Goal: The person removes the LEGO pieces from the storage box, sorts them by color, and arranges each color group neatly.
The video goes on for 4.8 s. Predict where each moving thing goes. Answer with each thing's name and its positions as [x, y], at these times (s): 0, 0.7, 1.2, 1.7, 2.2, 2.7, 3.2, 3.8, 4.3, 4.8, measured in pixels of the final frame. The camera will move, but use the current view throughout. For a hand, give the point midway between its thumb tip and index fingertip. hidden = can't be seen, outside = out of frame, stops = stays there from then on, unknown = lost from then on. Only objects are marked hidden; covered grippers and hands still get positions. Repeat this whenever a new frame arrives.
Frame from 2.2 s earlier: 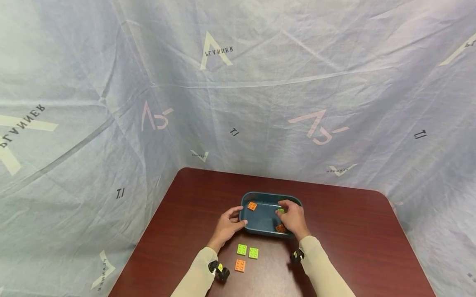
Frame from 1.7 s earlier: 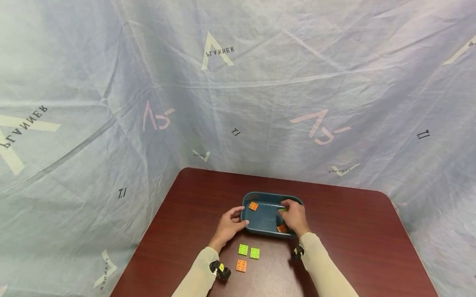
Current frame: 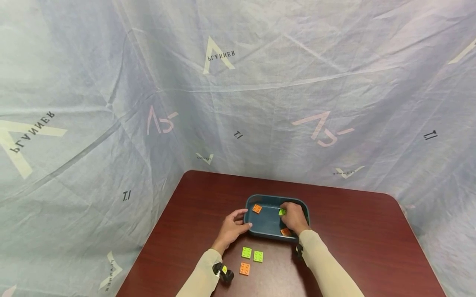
lime green LEGO piece: [283, 212] [281, 211] [281, 209] [280, 212] [278, 217] [277, 224] [275, 236] [274, 249] [273, 257] [272, 259]
right hand: [282, 212] [280, 210] [280, 210] [278, 212] [277, 217] [276, 225] [273, 237] [273, 250] [272, 259] [271, 261]

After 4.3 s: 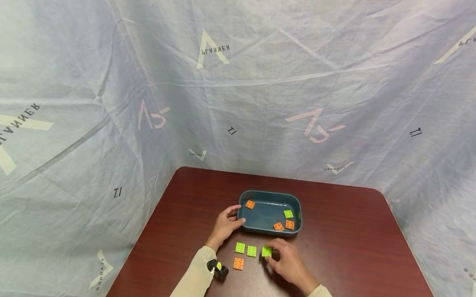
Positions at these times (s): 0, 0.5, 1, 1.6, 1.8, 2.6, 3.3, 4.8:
right hand: [265, 254] [265, 256] [262, 256] [262, 256] [262, 256] [262, 255] [267, 239] [280, 207]

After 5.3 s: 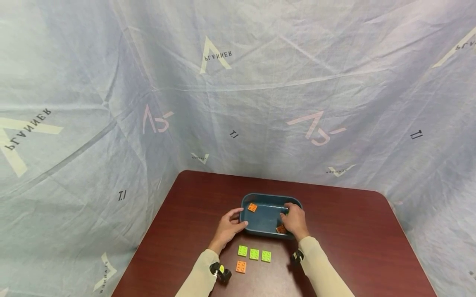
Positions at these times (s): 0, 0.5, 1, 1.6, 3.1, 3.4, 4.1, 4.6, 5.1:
lime green LEGO piece: [286, 214] [283, 212] [281, 211] [280, 211] [277, 217] [277, 224] [278, 246] [279, 257] [279, 259]
right hand: [284, 209] [283, 210] [281, 212] [281, 211] [277, 218] [278, 226] [278, 249] [280, 259] [278, 261]

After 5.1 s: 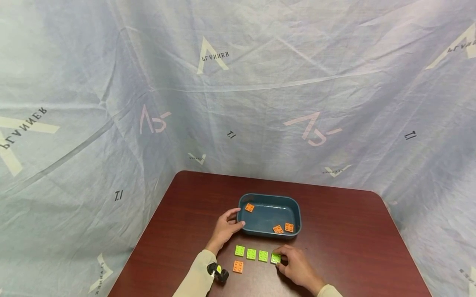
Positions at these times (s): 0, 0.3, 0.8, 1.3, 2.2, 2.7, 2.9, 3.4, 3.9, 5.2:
right hand: [275, 261] [275, 261] [275, 258] [273, 253] [262, 225] [253, 212] [251, 209] stops

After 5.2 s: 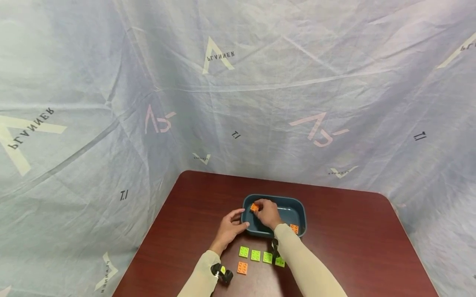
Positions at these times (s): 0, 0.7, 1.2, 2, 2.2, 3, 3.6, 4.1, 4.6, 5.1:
orange LEGO piece: [254, 208] [256, 206] [257, 211] [259, 226] [258, 232] [256, 257] [255, 269] stops
right hand: [255, 208] [257, 206] [258, 211] [259, 228] [259, 233] [256, 260] [254, 273] [254, 275] [254, 275] [257, 266]

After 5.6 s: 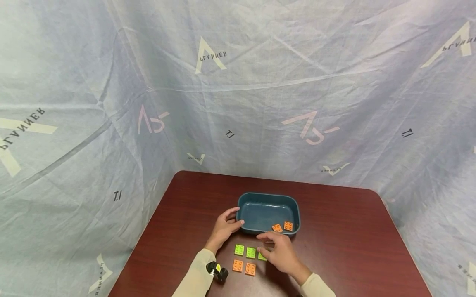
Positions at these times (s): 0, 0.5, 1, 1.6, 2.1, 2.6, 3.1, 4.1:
orange LEGO piece: [277, 228] hidden hidden hidden [271, 228] [270, 226] [269, 225] [265, 220]
right hand: [258, 245] [265, 224] [266, 220] [271, 224] [273, 226] [269, 227] [271, 226] [264, 222]

